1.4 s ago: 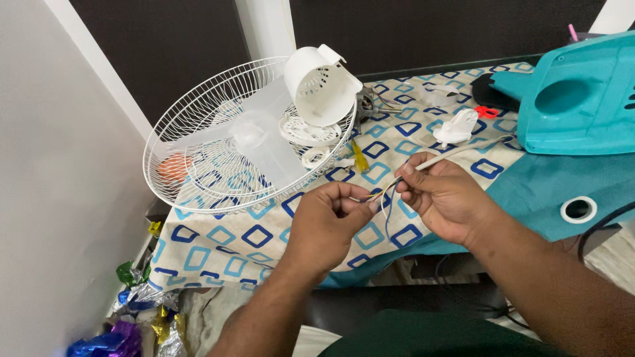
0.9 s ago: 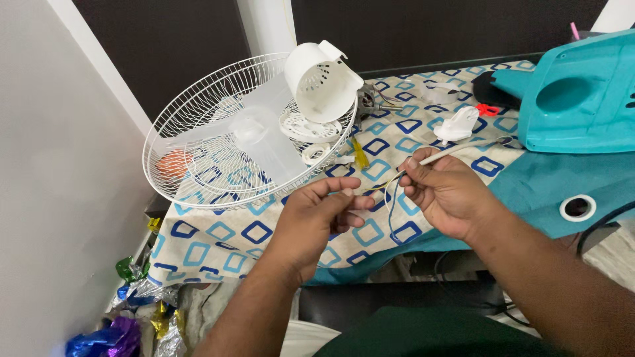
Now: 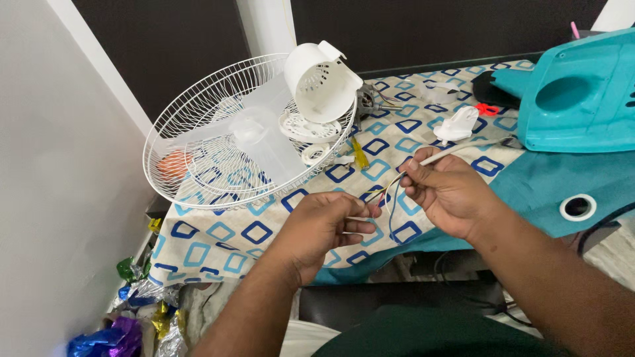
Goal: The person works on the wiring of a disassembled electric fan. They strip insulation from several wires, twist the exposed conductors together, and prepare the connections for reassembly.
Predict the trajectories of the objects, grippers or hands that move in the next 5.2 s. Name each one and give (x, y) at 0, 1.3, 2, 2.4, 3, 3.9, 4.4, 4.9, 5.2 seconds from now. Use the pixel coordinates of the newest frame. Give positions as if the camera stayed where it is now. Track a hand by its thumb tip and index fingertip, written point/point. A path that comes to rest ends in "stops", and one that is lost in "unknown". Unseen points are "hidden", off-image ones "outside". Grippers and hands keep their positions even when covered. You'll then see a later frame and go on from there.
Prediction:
white sheathed cable with colored wire ends: (443, 154) (414, 167) (420, 164) (419, 161) (425, 157) (425, 156) (417, 158) (416, 159) (382, 154)
left hand: (356, 202)/(371, 211) (365, 202)/(367, 211) (357, 196)/(362, 208) (364, 195)/(367, 206) (358, 197)/(361, 211) (357, 203)/(359, 210) (355, 205)/(356, 215) (351, 203)/(353, 210) (298, 174)/(300, 178)
right hand: (413, 162)/(414, 159) (386, 182)/(380, 192) (393, 177)/(382, 183) (385, 180)/(377, 186) (388, 182)/(378, 184) (384, 183)/(377, 184) (373, 193)/(369, 195) (374, 193)/(367, 191) (460, 116)/(448, 118)

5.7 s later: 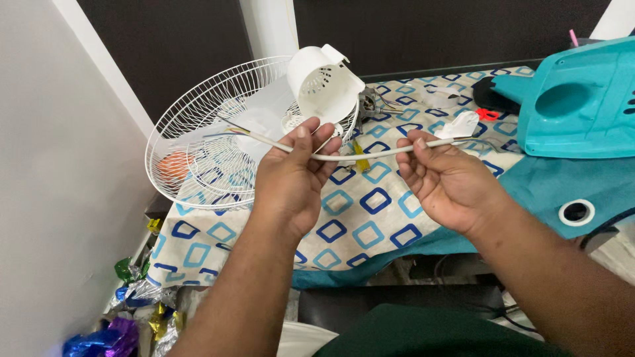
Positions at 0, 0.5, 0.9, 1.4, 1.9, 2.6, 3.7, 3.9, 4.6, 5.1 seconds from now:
white sheathed cable with colored wire ends: (347, 158) (314, 159) (336, 148) (351, 157) (384, 161) (403, 154) (413, 148) (419, 148) (445, 136) (484, 153)
left hand: (300, 126)/(315, 121) (260, 133)/(276, 127) (220, 133)/(240, 128) (250, 140)/(260, 142) (308, 141)/(318, 145) (332, 146)/(340, 153) (296, 144)/(303, 153) (307, 142)/(312, 144) (372, 124)/(372, 126) (409, 134)/(405, 133)
right hand: (420, 142)/(411, 138) (446, 134)/(440, 139) (469, 121)/(463, 131) (471, 121)/(457, 125) (424, 143)/(408, 143) (410, 148)/(398, 158) (472, 128)/(458, 136) (476, 128)/(462, 134) (468, 139)/(476, 149) (414, 134)/(416, 120)

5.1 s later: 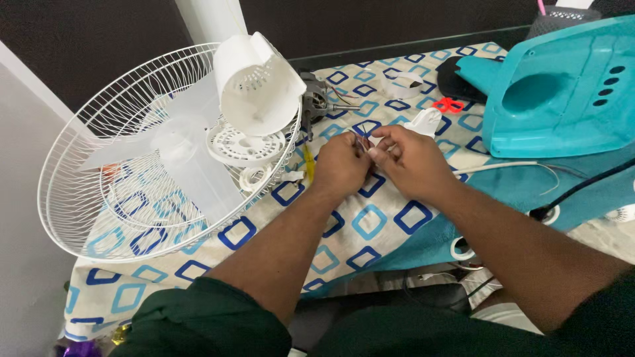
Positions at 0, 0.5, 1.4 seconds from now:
right hand: (373, 154)/(376, 137) (373, 148)/(375, 142) (386, 140)/(387, 144)

